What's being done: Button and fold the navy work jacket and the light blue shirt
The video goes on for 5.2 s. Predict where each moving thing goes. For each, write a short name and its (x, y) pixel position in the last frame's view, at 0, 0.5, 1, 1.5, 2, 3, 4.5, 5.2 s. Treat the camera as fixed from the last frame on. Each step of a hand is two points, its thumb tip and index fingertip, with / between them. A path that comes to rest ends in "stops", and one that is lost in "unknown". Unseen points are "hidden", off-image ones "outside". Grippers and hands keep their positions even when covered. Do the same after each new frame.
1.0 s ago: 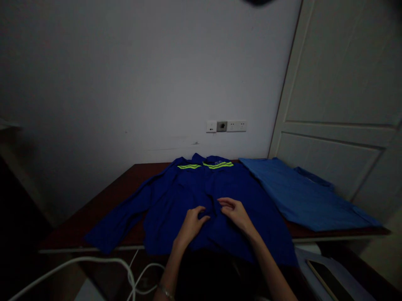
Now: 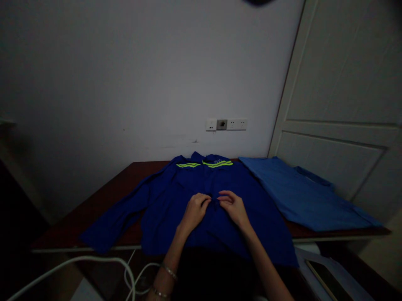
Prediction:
left hand: (209, 200)/(213, 201) (213, 204)/(215, 206) (210, 203)/(212, 205) (207, 201)/(210, 204) (209, 200)/(209, 203) (205, 204)/(205, 205) (218, 234)/(218, 233) (216, 227)/(219, 229)
right hand: (221, 204)/(219, 195) (221, 201)/(221, 192) (217, 201)/(216, 195) (214, 200)/(211, 194) (216, 201)/(208, 193) (216, 202)/(216, 193) (234, 205)/(231, 202) (228, 212)/(222, 207)

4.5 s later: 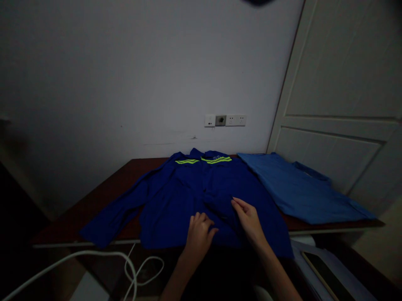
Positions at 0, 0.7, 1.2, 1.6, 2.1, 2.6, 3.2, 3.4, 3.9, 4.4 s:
left hand: (215, 228)/(216, 227) (214, 221)/(217, 222) (212, 217)/(211, 218) (210, 217)/(210, 218) (208, 219)/(210, 221) (212, 216)/(210, 222) (211, 215)/(210, 220) (209, 217)/(209, 221) (211, 177)/(211, 176) (184, 133)/(184, 134)
right hand: (231, 200)/(229, 197) (225, 206)/(220, 201) (222, 211)/(215, 208) (220, 213)/(213, 213) (218, 218)/(216, 220) (221, 214)/(217, 217) (219, 212)/(215, 216) (217, 210)/(216, 214) (220, 226)/(216, 229) (207, 239)/(209, 233)

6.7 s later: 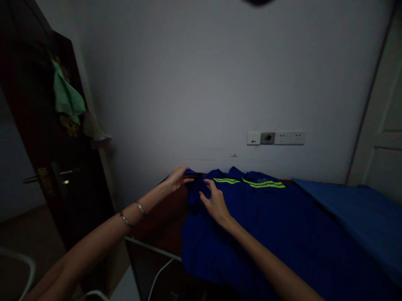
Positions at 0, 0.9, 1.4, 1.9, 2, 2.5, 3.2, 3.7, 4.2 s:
navy work jacket with reflective stripes: (248, 221) (250, 219) (250, 219) (250, 219) (250, 220) (250, 220) (249, 218) (247, 211) (246, 206)
left hand: (191, 168)/(193, 169) (212, 189)/(212, 188) (207, 181)/(206, 181) (211, 188)/(215, 185) (213, 191)/(218, 187) (219, 194)/(219, 193) (198, 168)/(200, 164) (197, 173)/(200, 171) (193, 171)/(196, 171)
right hand: (200, 192)/(202, 181) (217, 189)/(215, 187) (221, 187)/(220, 189) (224, 185)/(223, 184) (224, 186)/(222, 185) (223, 188)/(221, 186) (219, 169)/(217, 169) (216, 166)/(214, 167) (216, 166)/(214, 167)

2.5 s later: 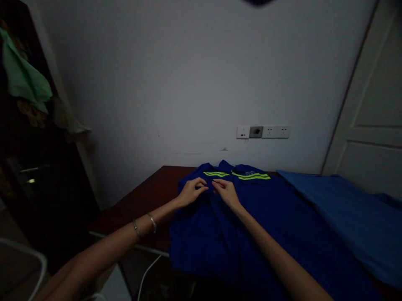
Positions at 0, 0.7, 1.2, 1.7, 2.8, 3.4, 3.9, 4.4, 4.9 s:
navy work jacket with reflective stripes: (238, 212) (237, 211) (235, 204) (235, 199) stops
left hand: (208, 189)/(208, 187) (187, 163)/(189, 159) (185, 168)/(189, 165) (182, 166)/(185, 166) (194, 170)/(188, 166) (193, 169)/(188, 171) (197, 170)/(190, 170) (197, 171)/(189, 171) (198, 176)/(193, 174)
right hand: (212, 182)/(210, 181) (209, 163)/(207, 163) (206, 161)/(204, 161) (205, 160)/(204, 161) (197, 163)/(194, 163) (197, 166)/(194, 165) (200, 166)/(198, 166) (201, 168)/(198, 168) (201, 176)/(201, 172)

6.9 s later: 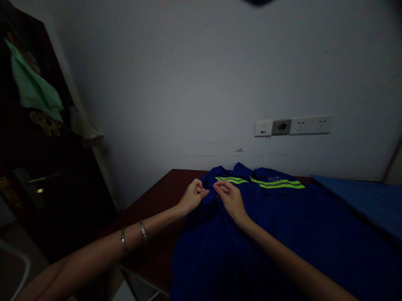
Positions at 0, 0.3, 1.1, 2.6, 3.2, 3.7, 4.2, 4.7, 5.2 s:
left hand: (211, 191)/(202, 189) (211, 190)/(202, 188) (210, 194)/(203, 192) (214, 194)/(206, 203) (216, 195)/(211, 203) (215, 194)/(208, 202) (214, 194)/(207, 201) (215, 201)/(209, 206) (214, 196)/(206, 203)
right hand: (215, 184)/(214, 187) (214, 185)/(214, 188) (213, 193)/(212, 189) (215, 197)/(213, 190) (217, 198)/(213, 194) (215, 195)/(219, 191) (213, 194)/(223, 191) (215, 199)/(216, 204) (214, 195)/(215, 200)

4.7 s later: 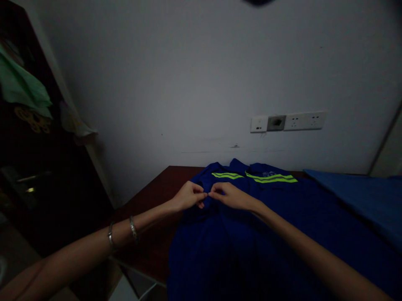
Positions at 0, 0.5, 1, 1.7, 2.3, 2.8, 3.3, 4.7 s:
left hand: (210, 195)/(204, 201) (209, 191)/(202, 198) (205, 190)/(204, 182) (212, 201)/(208, 194) (209, 196)/(206, 198) (208, 195)/(208, 199) (205, 200)/(209, 194) unknown
right hand: (210, 194)/(211, 199) (210, 190)/(211, 194) (213, 189)/(213, 193) (211, 192)/(211, 196) (210, 190)/(211, 195) (208, 188)/(210, 195) (211, 193)/(215, 200) (230, 189)/(228, 188)

